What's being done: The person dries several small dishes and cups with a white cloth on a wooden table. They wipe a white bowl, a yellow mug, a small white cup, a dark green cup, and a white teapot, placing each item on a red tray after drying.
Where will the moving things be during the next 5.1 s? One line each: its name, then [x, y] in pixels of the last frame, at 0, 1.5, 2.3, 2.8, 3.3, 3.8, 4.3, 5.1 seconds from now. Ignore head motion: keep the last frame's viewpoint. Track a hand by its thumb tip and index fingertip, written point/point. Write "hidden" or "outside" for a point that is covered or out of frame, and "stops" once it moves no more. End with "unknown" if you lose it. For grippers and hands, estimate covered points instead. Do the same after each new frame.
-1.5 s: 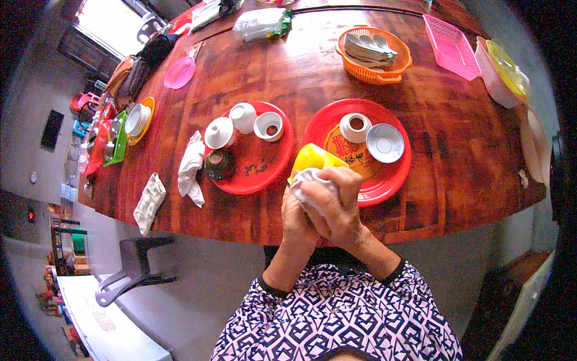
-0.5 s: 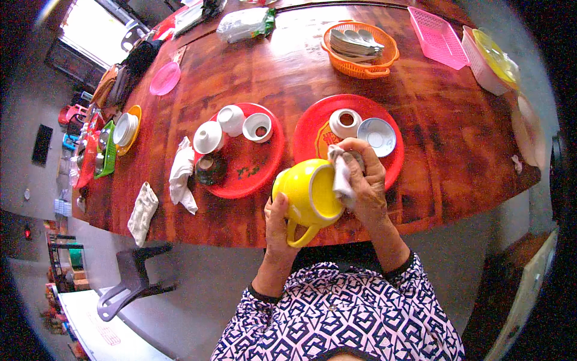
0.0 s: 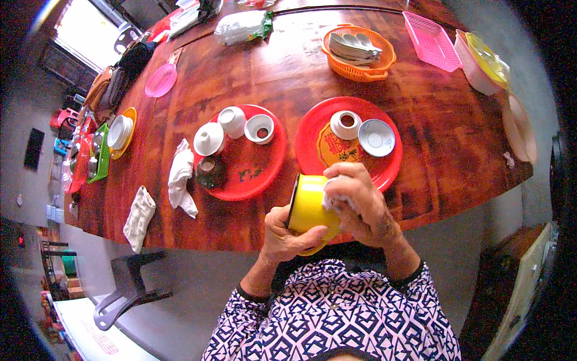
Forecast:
yellow enamel mug: [314, 207] [357, 227] [348, 219] [326, 207] [327, 203] [296, 190] [333, 208] [340, 195]
white drying cloth: [335, 200] [358, 179] [351, 173] [332, 189] [355, 171] [339, 224] [352, 179] [355, 177]
left hand: [326, 228]/[318, 213] [351, 255]/[341, 238] [355, 253]/[341, 235] [345, 231]/[332, 215] [342, 231]/[327, 210] [291, 207]/[285, 189] [349, 232]/[334, 222] [349, 235]/[351, 221]
right hand: [336, 199]/[330, 189] [367, 180]/[354, 175] [345, 173]/[332, 171] [344, 201]/[337, 190] [362, 165]/[351, 155] [337, 231]/[339, 219] [357, 172]/[348, 169] [357, 187]/[350, 170]

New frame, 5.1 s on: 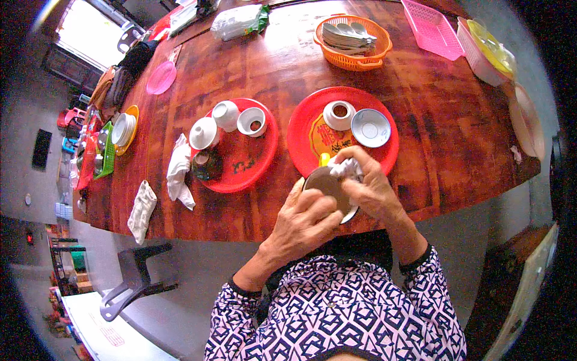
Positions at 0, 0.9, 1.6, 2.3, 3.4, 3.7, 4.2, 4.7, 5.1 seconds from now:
yellow enamel mug: [328, 188] [312, 205] [309, 200] [304, 198] [308, 216] [313, 216] [303, 195] [296, 209] [298, 210]
white drying cloth: [344, 169] [323, 163] [343, 192] [332, 213] [327, 242] [331, 243] [312, 227] [318, 221] [326, 227]
left hand: [338, 228]/[338, 215] [290, 201]/[313, 181] [311, 218]/[296, 169] [301, 219]/[295, 170] [310, 242]/[310, 176] [314, 239]/[309, 177] [295, 224]/[297, 173] [302, 233]/[292, 171] [307, 238]/[295, 174]
right hand: [346, 179]/[339, 162] [332, 181]/[321, 153] [344, 200]/[351, 187] [341, 223]/[329, 213] [338, 239]/[325, 221] [344, 246]/[326, 238] [315, 242]/[311, 227] [330, 229]/[316, 210] [335, 240]/[314, 226]

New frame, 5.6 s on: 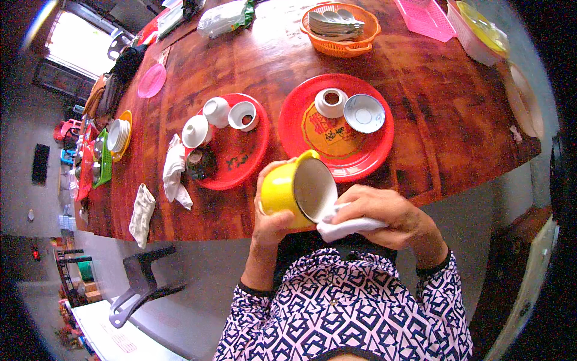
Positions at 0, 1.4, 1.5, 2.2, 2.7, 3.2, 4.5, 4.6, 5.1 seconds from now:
yellow enamel mug: [298, 190] [316, 138] [311, 134] [310, 110] stops
white drying cloth: [344, 225] [353, 144] [352, 147] [356, 154] [355, 160] [354, 161] [299, 146] [290, 160] [300, 159]
small white cup with a hole in its base: [243, 116] [243, 116] [243, 116] [243, 116] [243, 116] [248, 112] [302, 171] [295, 178] [302, 189]
left hand: [294, 211]/[290, 163] [337, 161]/[304, 128] [331, 157]/[301, 126] [331, 129]/[292, 105] [341, 133]/[285, 104] [268, 130]/[255, 114] [313, 189]/[309, 183] [307, 187]/[302, 175] [312, 202]/[304, 184]
right hand: [353, 230]/[336, 218] [345, 154]/[346, 132] [346, 157]/[343, 139] [352, 156]/[350, 145] [353, 161]/[348, 149] [351, 161]/[347, 153] [304, 146]/[296, 132] [303, 178]/[290, 152] [315, 157]/[299, 150]

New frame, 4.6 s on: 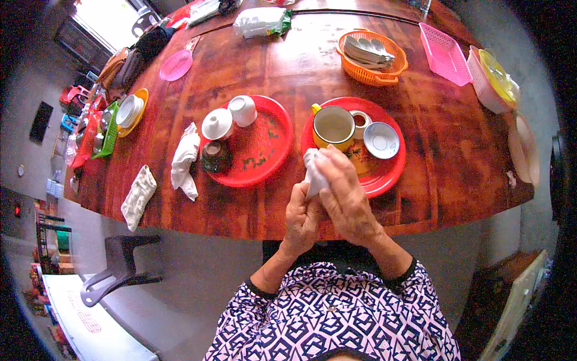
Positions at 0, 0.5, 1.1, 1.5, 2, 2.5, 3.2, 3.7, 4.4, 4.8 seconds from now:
white drying cloth: [315, 169] [322, 170] [317, 194] [319, 183] [325, 190] [333, 192] [333, 168] [347, 167] [324, 206] [328, 189]
small white cup with a hole in its base: [315, 187] [320, 197] [305, 178] [299, 177] [302, 179] [301, 175] [324, 193] [321, 178] [306, 185] [313, 197]
left hand: [322, 197]/[319, 185] [325, 212]/[320, 193] [285, 181]/[298, 170] [297, 181]/[301, 171] [300, 183]/[302, 169] [280, 176]/[297, 163] [328, 198]/[333, 195] [299, 176]/[300, 163] [276, 175]/[308, 167] [303, 183]/[312, 175]
right hand: [323, 187]/[316, 161] [337, 169]/[322, 161] [321, 205]/[320, 190] [325, 199]/[322, 181] [322, 186]/[323, 172] [331, 200]/[332, 186] [331, 155]/[320, 159] [345, 159]/[343, 145] [323, 214]/[324, 205] [335, 197]/[329, 180]

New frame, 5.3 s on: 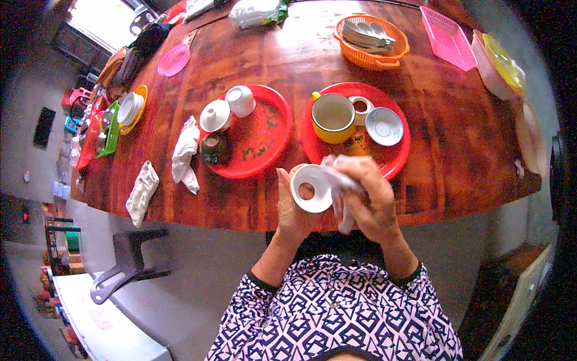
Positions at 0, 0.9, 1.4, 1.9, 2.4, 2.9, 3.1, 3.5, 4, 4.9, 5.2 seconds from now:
white drying cloth: [341, 187] [351, 192] [324, 205] [342, 223] [329, 191] [324, 216] [322, 218] [326, 212] [328, 185] [311, 192] [315, 211]
small white cup with a hole in its base: [312, 188] [307, 185] [315, 198] [313, 200] [312, 195] [308, 194] [316, 196] [312, 189] [310, 199] [305, 199] [311, 201]
left hand: [280, 169]/[315, 167] [269, 173]/[297, 165] [300, 183]/[312, 175] [306, 204]/[307, 179] [294, 173]/[308, 170] [294, 185]/[303, 174] [299, 173]/[316, 177] [310, 193]/[310, 169] [282, 174]/[323, 176] [284, 178]/[320, 181] [296, 182]/[320, 184]
right hand: [345, 192]/[337, 168] [345, 203]/[345, 178] [328, 223]/[319, 207] [333, 224]/[315, 212] [327, 211]/[323, 191] [322, 233]/[309, 217] [323, 220]/[317, 211] [318, 224]/[316, 205] [331, 201]/[330, 185] [318, 216]/[308, 197] [323, 224]/[310, 210]

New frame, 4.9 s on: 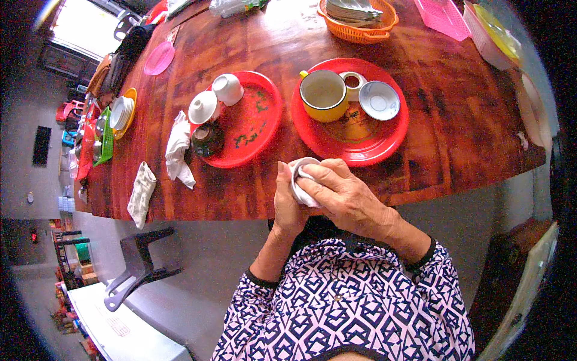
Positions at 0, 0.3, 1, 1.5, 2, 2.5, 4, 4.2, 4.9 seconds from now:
white drying cloth: [306, 176] [313, 195] [346, 174] [311, 200] [310, 183] [315, 199] [321, 164] [325, 158] [330, 172]
small white cup with a hole in its base: [301, 183] [307, 185] [300, 179] [301, 172] [300, 177] [307, 183] [313, 180] [316, 179] [314, 187]
left hand: [277, 164]/[315, 163] [290, 167]/[316, 167] [268, 161]/[300, 158] [272, 164]/[301, 158] [275, 161]/[311, 158] [288, 167]/[313, 163] [339, 187]/[324, 164] [337, 191]/[323, 166] [338, 197]/[328, 179]
right hand: [315, 201]/[302, 181] [321, 208]/[306, 195] [368, 169]/[361, 155] [313, 220]/[306, 188] [319, 191]/[314, 177] [315, 205]/[315, 195] [320, 190]/[323, 156] [322, 167]/[322, 147] [323, 185]/[321, 165]

